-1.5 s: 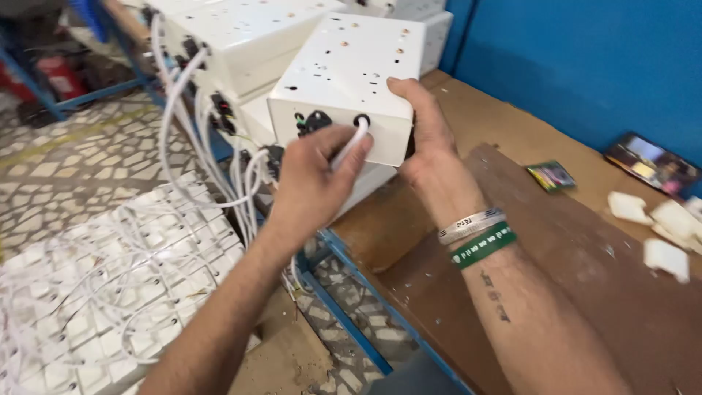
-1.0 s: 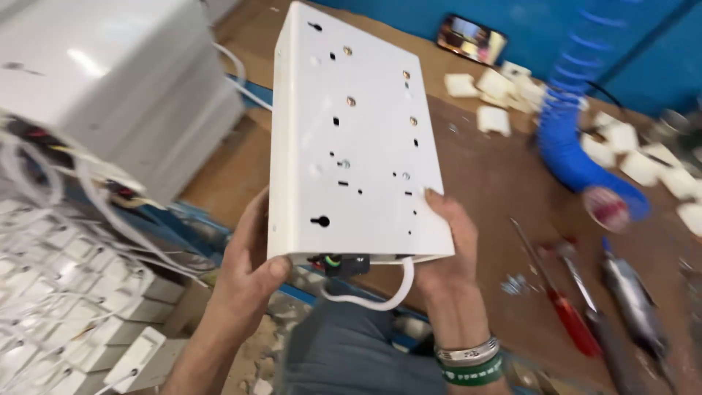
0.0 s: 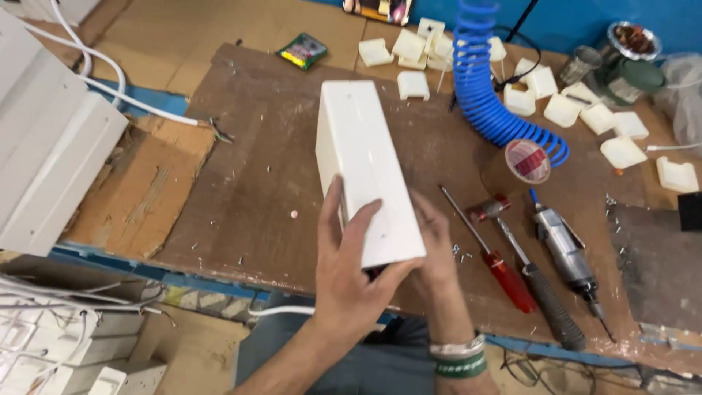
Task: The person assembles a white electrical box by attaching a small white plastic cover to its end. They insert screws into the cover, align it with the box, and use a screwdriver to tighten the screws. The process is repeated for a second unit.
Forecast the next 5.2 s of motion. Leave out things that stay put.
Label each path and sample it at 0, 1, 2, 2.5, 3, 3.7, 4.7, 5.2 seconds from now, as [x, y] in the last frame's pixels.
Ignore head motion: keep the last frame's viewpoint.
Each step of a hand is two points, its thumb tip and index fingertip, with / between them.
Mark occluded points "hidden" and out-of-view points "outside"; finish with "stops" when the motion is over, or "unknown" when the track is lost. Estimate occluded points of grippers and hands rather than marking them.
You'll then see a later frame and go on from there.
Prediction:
white electrical box with cable: [367, 176] [361, 161] [352, 157] stops
small white plastic cover: [412, 86] [409, 71] [413, 304] [398, 310] [398, 308] stops
left hand: [414, 266]/[374, 207] [366, 273]/[321, 192] [419, 294]/[429, 288] [407, 301]/[413, 297] [406, 305]/[409, 296] [406, 299]/[410, 292] [410, 305]/[415, 294] [392, 296]/[406, 292]
right hand: [405, 206]/[394, 188] [421, 72]/[412, 77] [445, 318]/[440, 312] [436, 247]/[431, 238] [434, 243]/[441, 233] [436, 266]/[435, 249] [440, 269]/[442, 257] [430, 273]/[434, 263]

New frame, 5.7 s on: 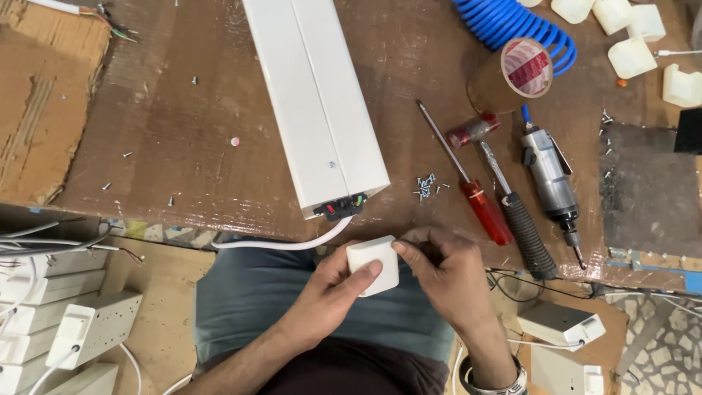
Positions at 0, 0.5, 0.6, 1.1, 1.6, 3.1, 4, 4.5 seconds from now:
small white plastic cover: [373, 266] [374, 266] [374, 265] [378, 261] [388, 241] [382, 266] [364, 267] [362, 257]
red-handled screwdriver: [467, 181] [467, 181] [467, 181] [467, 181] [467, 181] [467, 181] [469, 180] [457, 334]
left hand: [374, 265]/[387, 253] [374, 264]/[385, 249] [374, 263]/[386, 250] [370, 253]/[386, 241] [371, 235]/[392, 223] [370, 258]/[386, 244] [345, 249]/[374, 259] [358, 250]/[372, 256]
right hand: [400, 248]/[407, 242] [423, 207]/[424, 192] [422, 199]/[421, 187] [433, 198]/[439, 189] [402, 279]/[404, 262] [413, 250]/[410, 233] [473, 208]/[488, 175] [488, 374]/[482, 347]

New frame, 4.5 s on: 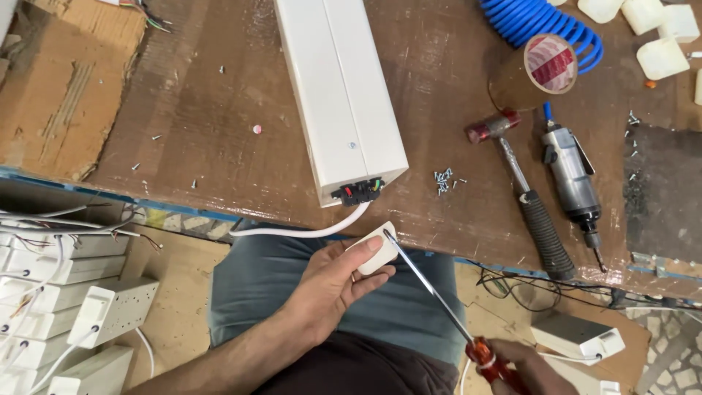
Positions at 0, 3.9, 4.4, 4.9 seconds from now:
white electrical box with cable: [339, 88] [339, 88] [339, 88] [351, 46]
small white plastic cover: [374, 249] [353, 174] [355, 174] [370, 184]
red-handled screwdriver: [466, 335] [419, 276] [413, 285] [427, 306]
left hand: [370, 241]/[383, 249] [351, 181]/[364, 184] [341, 182]/[355, 187] [383, 149]/[408, 105]
right hand: [497, 376]/[492, 348] [440, 286]/[435, 290] [422, 303]/[420, 298] [436, 327]/[447, 319]

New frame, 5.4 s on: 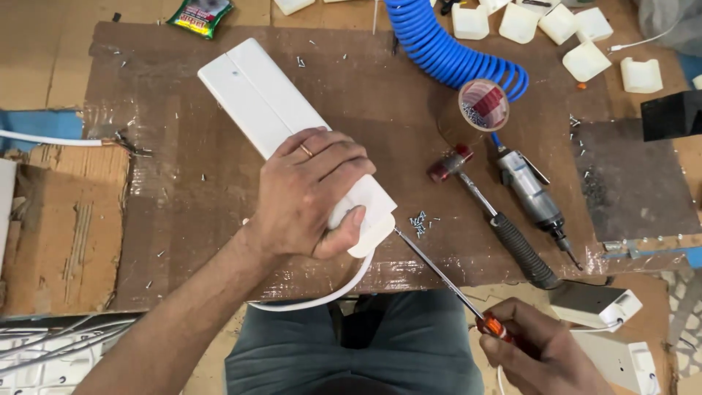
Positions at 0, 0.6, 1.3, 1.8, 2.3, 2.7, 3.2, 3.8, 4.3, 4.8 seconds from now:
white electrical box with cable: [294, 137] [295, 137] [290, 139] [299, 148] [316, 153] stops
small white plastic cover: [372, 235] [372, 235] [372, 235] [372, 235] [388, 228] [391, 225] [396, 229] [387, 230] [389, 230] [388, 239]
red-handled screwdriver: [478, 315] [479, 316] [470, 302] [470, 323] [451, 329] [443, 324] [452, 321] [449, 316] [448, 322] [442, 335]
left hand: [358, 215]/[364, 168] [357, 211]/[365, 166] [349, 206]/[360, 167] [342, 213]/[345, 187] [364, 256]/[381, 247] [374, 246]/[388, 240] [392, 245]/[390, 234] [383, 243]/[388, 229] [385, 250]/[391, 239] [393, 267]/[403, 270]
right hand: [488, 342]/[494, 330] [507, 333]/[500, 328] [481, 325]/[486, 312] [476, 348]/[479, 335] [455, 351]/[459, 338] [447, 348]/[452, 331] [452, 340]/[462, 314] [451, 340]/[461, 316] [452, 347]/[460, 326] [452, 367]/[459, 341]

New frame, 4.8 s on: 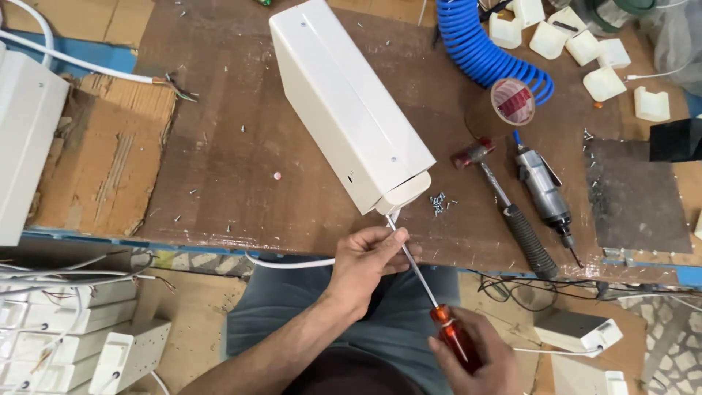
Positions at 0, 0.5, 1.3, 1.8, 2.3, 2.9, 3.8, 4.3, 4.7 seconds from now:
white electrical box with cable: [347, 104] [347, 104] [347, 104] [347, 104] [347, 104] [347, 104] [347, 104] [360, 118] [358, 117]
red-handled screwdriver: [434, 303] [436, 303] [422, 310] [424, 309] [422, 312] [432, 308] [438, 304] [426, 305] [429, 303]
left hand: [400, 233]/[407, 239] [402, 241]/[406, 241] [392, 240]/[400, 242] [394, 239]/[404, 243] [397, 235]/[402, 240] [393, 225]/[400, 229] [345, 74]/[328, 63] [361, 20]/[328, 30] [357, 18]/[328, 27]
right hand: [439, 331]/[450, 311] [456, 331]/[446, 319] [441, 331]/[420, 350] [446, 332]/[419, 344] [438, 334]/[425, 335] [439, 334]/[442, 320] [436, 324]/[450, 312] [434, 332]/[439, 318] [438, 323]/[438, 317]

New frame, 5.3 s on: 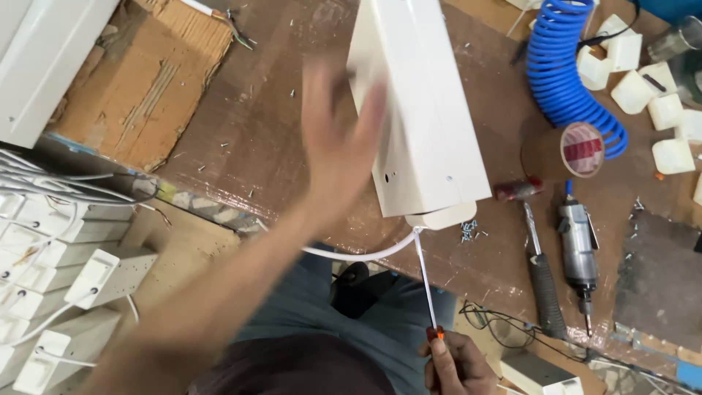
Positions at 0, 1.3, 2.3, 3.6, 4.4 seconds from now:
white electrical box with cable: [417, 104] [417, 104] [417, 104] [396, 100] [394, 102]
small white plastic cover: [443, 216] [433, 219] [430, 219] [429, 202] [429, 202]
red-handled screwdriver: [433, 323] [447, 321] [448, 317] [442, 311] [444, 325]
left hand: [384, 100]/[366, 82] [433, 228]/[424, 229] [431, 230]/[421, 227] [449, 12]/outside [440, 7]/outside
right hand: [440, 343]/[432, 342] [443, 341]/[459, 333] [443, 335]/[460, 328] [440, 335]/[461, 320] [465, 336]/[443, 340]

